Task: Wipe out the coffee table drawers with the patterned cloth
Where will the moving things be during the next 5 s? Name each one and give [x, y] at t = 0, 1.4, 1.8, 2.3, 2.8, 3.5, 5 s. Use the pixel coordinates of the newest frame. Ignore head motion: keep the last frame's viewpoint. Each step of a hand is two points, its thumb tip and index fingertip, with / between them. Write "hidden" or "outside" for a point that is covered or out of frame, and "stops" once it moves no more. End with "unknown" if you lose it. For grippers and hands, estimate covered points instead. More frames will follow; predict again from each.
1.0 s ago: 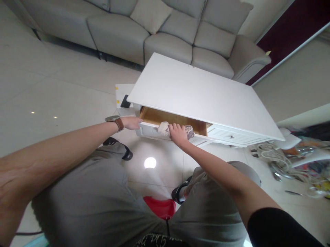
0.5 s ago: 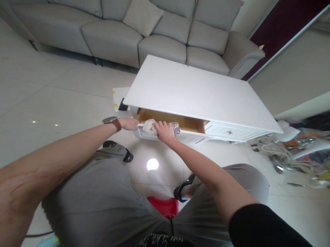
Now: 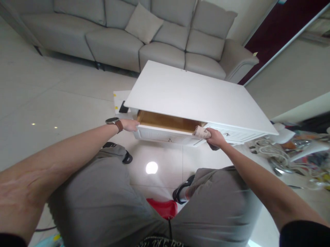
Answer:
brown and cream patterned cloth: [205, 135] [209, 121] [211, 114] [206, 108] stops
white wooden drawer: [169, 136] [171, 129] [171, 126] stops
left hand: [136, 129]/[139, 126] [154, 124]/[158, 110] [155, 119]/[160, 107] [155, 118]/[160, 107] [151, 115]/[153, 110] [138, 123]/[141, 121] [139, 122]/[142, 120]
right hand: [206, 139]/[204, 133] [220, 112]/[211, 113] [227, 102]/[214, 103] [205, 109]/[204, 113] [195, 126]/[197, 130] [191, 129]/[194, 131] [189, 132]/[190, 126]

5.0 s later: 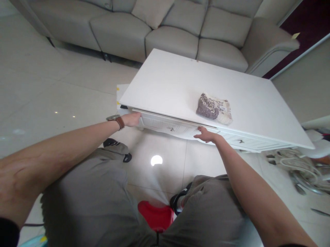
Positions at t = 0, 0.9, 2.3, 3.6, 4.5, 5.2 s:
left hand: [137, 122]/[141, 119] [143, 122]/[146, 119] [168, 155]/[178, 157] [166, 160]/[172, 160] [168, 160]/[173, 159] [166, 162]/[173, 160]
right hand: [193, 137]/[196, 129] [190, 135]/[190, 132] [161, 169]/[157, 161] [163, 171]/[155, 161] stops

